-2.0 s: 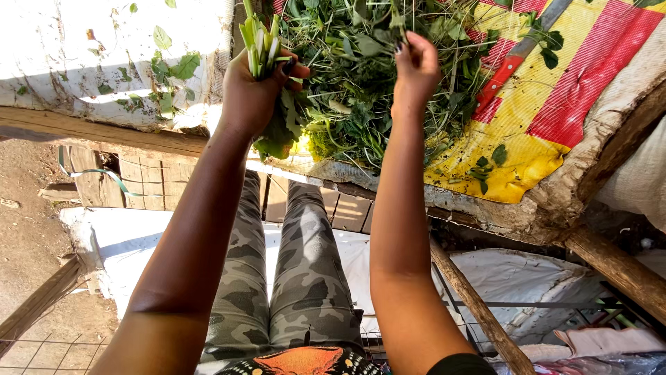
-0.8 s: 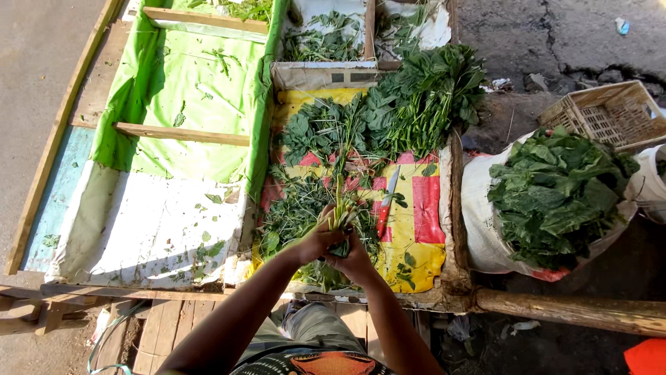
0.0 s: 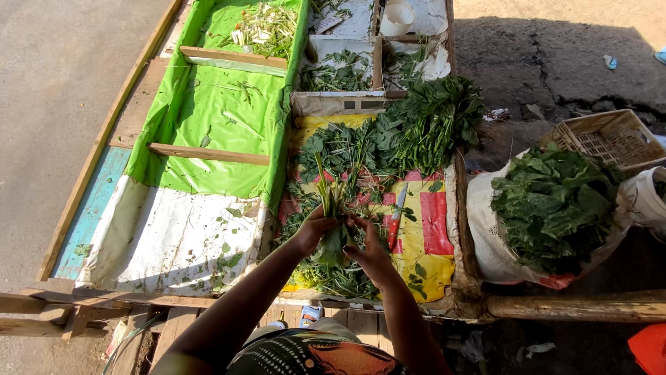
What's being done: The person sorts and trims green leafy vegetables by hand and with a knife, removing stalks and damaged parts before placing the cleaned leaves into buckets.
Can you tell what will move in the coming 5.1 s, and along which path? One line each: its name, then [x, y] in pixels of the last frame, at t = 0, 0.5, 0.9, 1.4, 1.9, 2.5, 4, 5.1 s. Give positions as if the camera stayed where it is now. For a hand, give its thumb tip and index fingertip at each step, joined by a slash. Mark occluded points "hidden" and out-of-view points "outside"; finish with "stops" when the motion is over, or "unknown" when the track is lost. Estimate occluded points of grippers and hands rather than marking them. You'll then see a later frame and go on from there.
red-handled knife: [398, 216] [398, 216] [398, 216] [398, 216] [398, 216] [398, 216] [387, 247] [429, 245]
bunch of leafy greens with pale stalks: [332, 224] [338, 287] [392, 348] outside [436, 342] [440, 337] [368, 287] [382, 240]
left hand: [337, 220]/[346, 210] [349, 295]/[354, 287] [400, 353]/[416, 342] outside [433, 335]/[452, 329] [443, 337]/[439, 328] [373, 284]/[371, 286] [379, 250]/[374, 246]
right hand: [346, 248]/[356, 218] [352, 276]/[361, 267] [422, 353]/[431, 346] outside [479, 343]/[483, 327] [469, 320]/[471, 315] [377, 261]/[401, 261] [412, 262]/[416, 254]

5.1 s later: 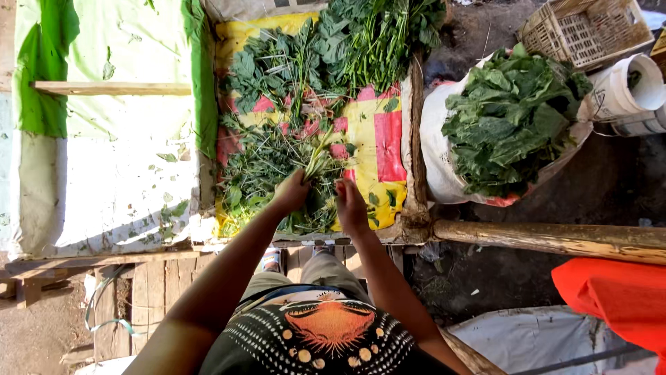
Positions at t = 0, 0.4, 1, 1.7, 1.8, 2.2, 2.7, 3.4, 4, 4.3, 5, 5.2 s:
red-handled knife: [340, 181] [288, 175] [303, 181] [345, 205] [352, 195] [323, 202] [323, 202] [323, 202] hidden hidden hidden hidden
bunch of leafy greens with pale stalks: [312, 175] [304, 180] [301, 186] [299, 207] [299, 209] [309, 222] [325, 239] outside outside outside [305, 353] [295, 330]
left hand: [309, 186]/[305, 183] [302, 186]/[303, 182] [300, 187]/[306, 180] [300, 195]/[303, 190] [299, 195]/[303, 191] [307, 206]/[318, 197] [330, 231]/[338, 224] outside/[424, 374] outside outside [306, 340]/[312, 328] [294, 312]/[303, 300]
right hand: [338, 197]/[340, 187] [319, 198]/[324, 187] [327, 202]/[332, 194] [346, 230]/[352, 225] [358, 213]/[366, 206] [306, 230]/[322, 195] [320, 240]/[331, 230] outside/[416, 371] outside outside [314, 357]/[324, 338] [304, 327]/[311, 311]

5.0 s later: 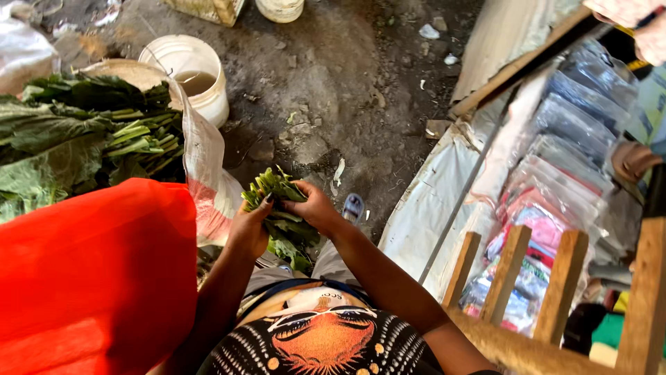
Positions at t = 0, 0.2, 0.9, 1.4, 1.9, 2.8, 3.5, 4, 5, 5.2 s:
bunch of leafy greens with pale stalks: [280, 213] [250, 202] [223, 116] [231, 55] [228, 12] outside outside outside [206, 101] [218, 130]
left hand: [267, 201]/[267, 191] [233, 188]/[234, 176] [205, 106]/[206, 98] [222, 43]/[224, 36] outside outside outside outside [194, 94]/[198, 92] [208, 127]/[209, 124]
right hand: [284, 204]/[283, 188] [249, 188]/[247, 176] [241, 87]/[232, 83] [235, 43]/[237, 32] [246, 10]/outside outside outside outside [202, 93]/[204, 83] [210, 123]/[205, 118]

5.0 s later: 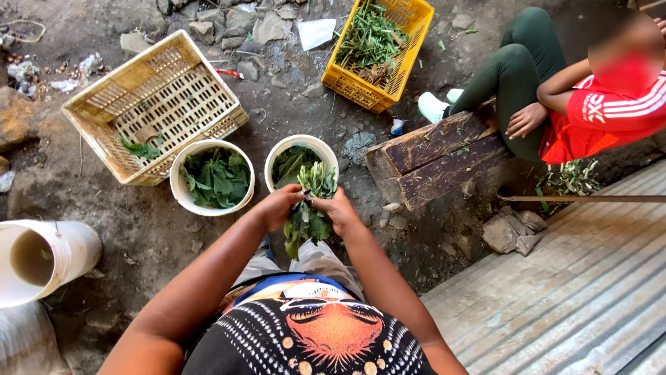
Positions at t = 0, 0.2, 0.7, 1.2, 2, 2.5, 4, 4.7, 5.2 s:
bunch of leafy greens with pale stalks: [310, 206] [302, 230] [294, 228] [294, 228] [294, 228] hidden hidden hidden hidden
left hand: [303, 194]/[309, 189] [294, 219]/[297, 213] [275, 239]/[277, 233] [391, 201]/[390, 197] [413, 178]/[412, 170] [381, 244]/[372, 219] [353, 318]/[343, 301] outside outside
right hand: [312, 200]/[320, 187] [299, 223]/[298, 214] [318, 199]/[321, 198] [406, 159]/[404, 160] [413, 130]/[410, 141] [349, 172]/[353, 195] [295, 278]/[314, 292] [244, 338]/[260, 370] [193, 322]/[196, 367]

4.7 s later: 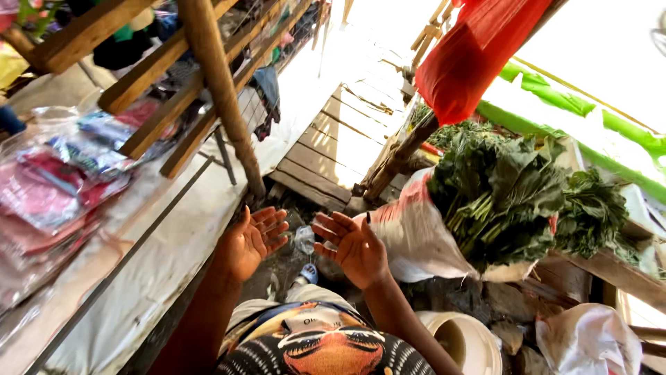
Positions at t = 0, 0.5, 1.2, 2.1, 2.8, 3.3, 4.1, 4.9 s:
left hand: [243, 209]/[272, 211] [242, 161]/[280, 169] outside outside outside outside [601, 60]/[601, 67] [525, 123]/[542, 129]
right hand: [367, 219]/[332, 216] [423, 208]/[377, 188] [549, 15]/outside outside outside outside [579, 162]/[581, 168] [498, 156]/[510, 163]

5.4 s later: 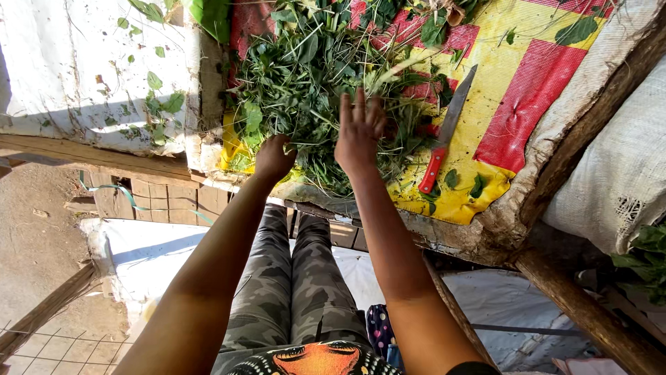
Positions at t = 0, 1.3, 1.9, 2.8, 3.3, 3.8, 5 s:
leafy sprig with long curved stalk: hidden [392, 126] [379, 65] [569, 89] [500, 152] [333, 10] [545, 174]
leafy sprig with yellowish leaves: hidden [485, 166] [613, 185] [657, 185] [583, 190] [570, 199] [665, 184]
left hand: [295, 151]/[288, 138] [415, 149]/[404, 90] [399, 99]/[370, 80] [586, 143]/[560, 85] [492, 181]/[537, 131] [383, 68]/[368, 21] [542, 185]/[570, 175]
right hand: [350, 131]/[347, 90] [460, 232]/[547, 149] outside [654, 270]/outside [625, 216]/[662, 160] [622, 235]/[642, 217] outside/[664, 168]

